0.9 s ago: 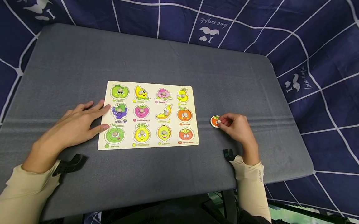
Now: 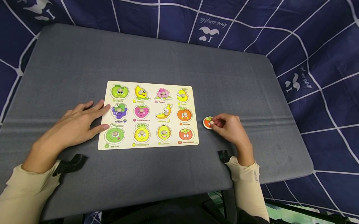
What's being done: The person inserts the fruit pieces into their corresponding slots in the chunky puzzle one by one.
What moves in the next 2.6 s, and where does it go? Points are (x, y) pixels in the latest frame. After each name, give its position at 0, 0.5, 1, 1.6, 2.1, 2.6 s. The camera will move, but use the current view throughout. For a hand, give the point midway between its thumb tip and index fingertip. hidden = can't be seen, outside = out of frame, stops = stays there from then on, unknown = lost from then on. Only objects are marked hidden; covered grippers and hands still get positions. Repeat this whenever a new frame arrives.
orange-red persimmon puzzle piece: (209, 123) (204, 124) (199, 126) (194, 128) (189, 130) (186, 132)
right hand: (211, 124) (205, 126) (201, 127) (195, 130) (190, 132) (187, 134)

